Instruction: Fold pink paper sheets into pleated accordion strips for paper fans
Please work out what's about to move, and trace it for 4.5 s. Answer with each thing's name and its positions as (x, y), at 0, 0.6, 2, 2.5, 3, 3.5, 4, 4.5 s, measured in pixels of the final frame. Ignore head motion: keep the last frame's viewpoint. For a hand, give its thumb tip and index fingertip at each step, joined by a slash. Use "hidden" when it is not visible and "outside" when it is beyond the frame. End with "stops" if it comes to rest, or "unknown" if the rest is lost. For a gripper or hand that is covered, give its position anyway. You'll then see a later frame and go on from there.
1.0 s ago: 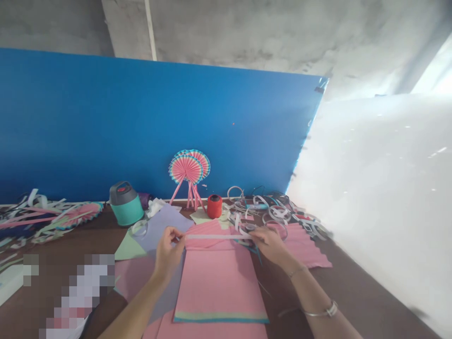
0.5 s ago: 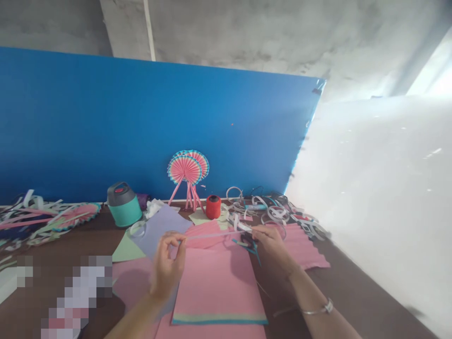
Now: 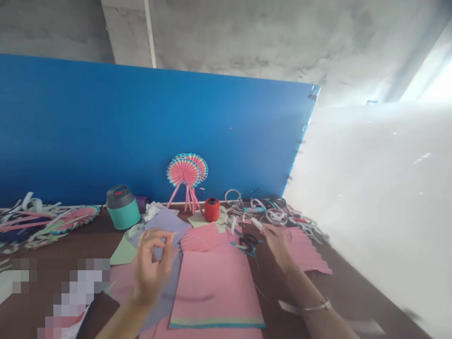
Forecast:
white double-sided tape strip: (177, 235) (200, 231) (214, 266) (213, 267) (212, 258) stops
left hand: (172, 240)/(166, 250) (188, 234)/(188, 238) (187, 264)/(181, 265) (182, 267)/(178, 266) (178, 262)/(179, 257) (175, 265)/(179, 257) stops

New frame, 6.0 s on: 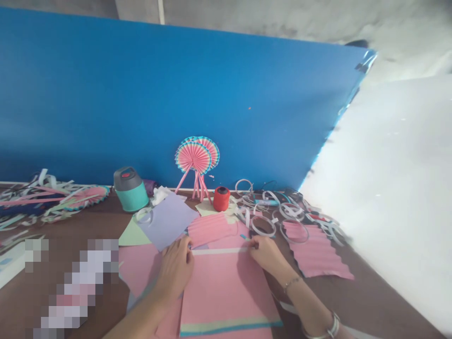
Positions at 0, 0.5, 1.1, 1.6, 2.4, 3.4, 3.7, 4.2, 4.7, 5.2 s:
pink paper sheet with green and blue border: (227, 289) (227, 289) (227, 289) (227, 289) (227, 289) (227, 289) (227, 289) (227, 289) (231, 294) (223, 303)
left hand: (183, 254)/(192, 248) (184, 255)/(192, 255) (183, 255)/(192, 255) (184, 253)/(193, 251) (182, 257)/(189, 249) (223, 287)/(228, 259) (223, 287)/(228, 259) (223, 287)/(228, 259) (226, 289)/(228, 258) (209, 255)/(210, 252)
right hand: (255, 252)/(249, 251) (255, 252)/(247, 250) (255, 250)/(252, 254) (256, 251)/(252, 253) (255, 251)/(251, 251) (257, 251)/(251, 242) (266, 244)/(264, 239) (260, 243)/(260, 246) (241, 256)/(240, 255) (235, 256)/(237, 259)

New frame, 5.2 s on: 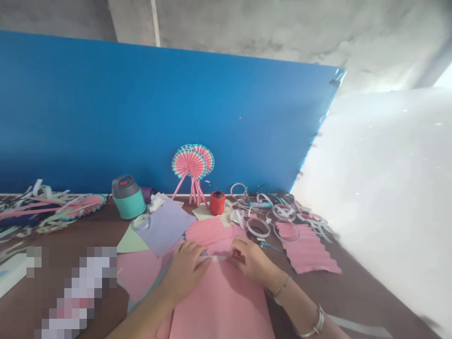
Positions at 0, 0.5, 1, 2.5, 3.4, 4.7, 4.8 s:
pink paper sheet with green and blue border: (220, 301) (221, 296) (224, 303) (224, 273) (232, 274) (225, 260) (222, 261)
white double-sided tape strip: (219, 259) (220, 257) (222, 264) (239, 235) (231, 236) (251, 215) (261, 214)
left hand: (206, 257)/(207, 255) (204, 257)/(203, 263) (210, 262)/(206, 271) (202, 246)/(198, 245) (205, 250)/(204, 254) (190, 241)/(190, 246) (186, 243)/(186, 246)
right hand: (231, 257)/(234, 259) (233, 256)/(232, 252) (232, 265)/(241, 269) (215, 239)/(208, 235) (209, 247)/(204, 253) (268, 210)/(269, 213) (291, 209)/(291, 213)

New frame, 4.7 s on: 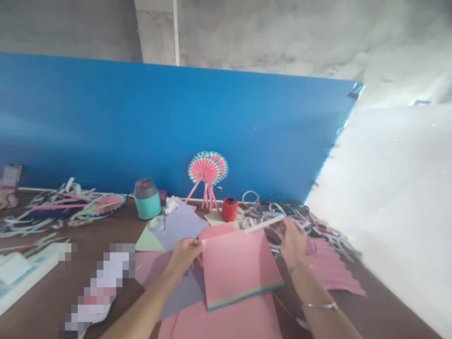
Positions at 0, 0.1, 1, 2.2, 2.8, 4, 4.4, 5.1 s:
pink paper sheet with green and blue border: (238, 268) (234, 269) (233, 290) (235, 291) (236, 297) (230, 295) stops
white double-sided tape strip: (264, 224) (274, 224) hidden hidden hidden hidden hidden hidden
longer blue paper strip: hidden hidden hidden (235, 246) (220, 252) (209, 255) stops
left hand: (204, 246)/(203, 250) (199, 247)/(199, 250) (197, 260)/(201, 252) (210, 258)/(219, 255) (218, 256)/(220, 259) (195, 250)/(197, 256) stops
right hand: (283, 220)/(283, 223) (307, 221)/(307, 225) (269, 253)/(262, 253) (254, 246)/(250, 246) (229, 256)/(225, 260) (225, 255)/(219, 253) stops

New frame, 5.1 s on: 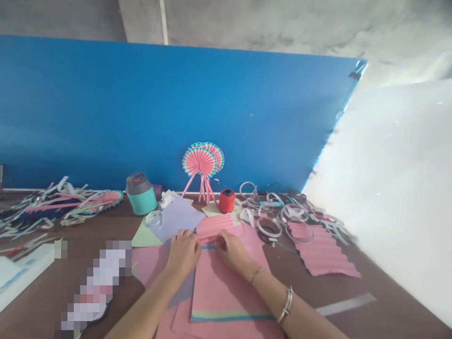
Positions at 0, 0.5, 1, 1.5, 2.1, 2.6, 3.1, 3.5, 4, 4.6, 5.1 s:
pink paper sheet with green and blue border: (229, 284) (229, 284) (229, 284) (233, 286) (237, 290) (236, 294) stops
white tape roll: (270, 227) (270, 227) (270, 227) (270, 227) (268, 224) (244, 220) (237, 221) stops
black-handled scissors: (268, 230) (268, 230) (268, 230) (268, 230) (264, 229) (244, 232) stops
longer blue paper strip: (208, 247) (208, 247) (211, 247) (218, 245) (216, 248) (212, 252) stops
short blue paper strip: hidden hidden hidden hidden hidden hidden hidden hidden (275, 235) (231, 254) (222, 252)
left hand: (194, 243)/(195, 249) (192, 244)/(195, 245) (192, 243)/(196, 246) (199, 245)/(209, 247) (224, 271)/(228, 279) (224, 270)/(229, 278) (223, 273)/(226, 284) (226, 274)/(226, 284) (225, 274)/(225, 284) (223, 285)/(228, 285) (221, 288)/(228, 285)
right hand: (222, 244)/(218, 246) (227, 247)/(221, 240) (234, 250)/(227, 252) (235, 248)/(225, 250) (266, 231)/(262, 225) (245, 231)/(240, 228) (268, 222)/(265, 226) (274, 223)/(270, 225) (283, 236)/(278, 237) (237, 254)/(233, 256) (232, 255)/(226, 259)

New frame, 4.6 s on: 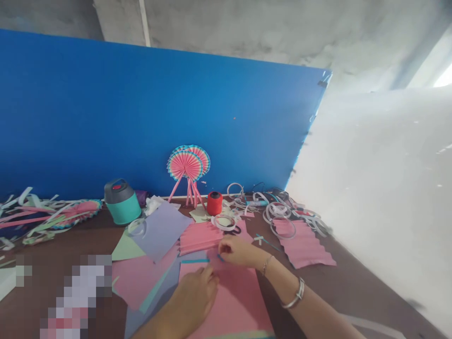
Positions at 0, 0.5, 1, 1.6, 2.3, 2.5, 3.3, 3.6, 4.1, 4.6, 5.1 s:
short blue paper strip: (220, 256) (211, 255) (211, 254) (209, 250) (212, 253) (214, 252) (210, 262) (210, 262) (212, 260) stops
left hand: (212, 289)/(217, 288) (210, 292)/(218, 288) (208, 279)/(213, 284) (204, 253)/(203, 265) (204, 256)/(208, 265) (203, 264)/(210, 270) unknown
right hand: (226, 255)/(222, 257) (220, 257)/(215, 262) (220, 256)/(216, 261) (220, 251)/(211, 251) (215, 255)/(216, 255) (220, 254)/(217, 255) (222, 259)/(210, 251) (221, 258)/(210, 252) (221, 260)/(209, 251) (228, 257)/(218, 248) (222, 258)/(221, 251)

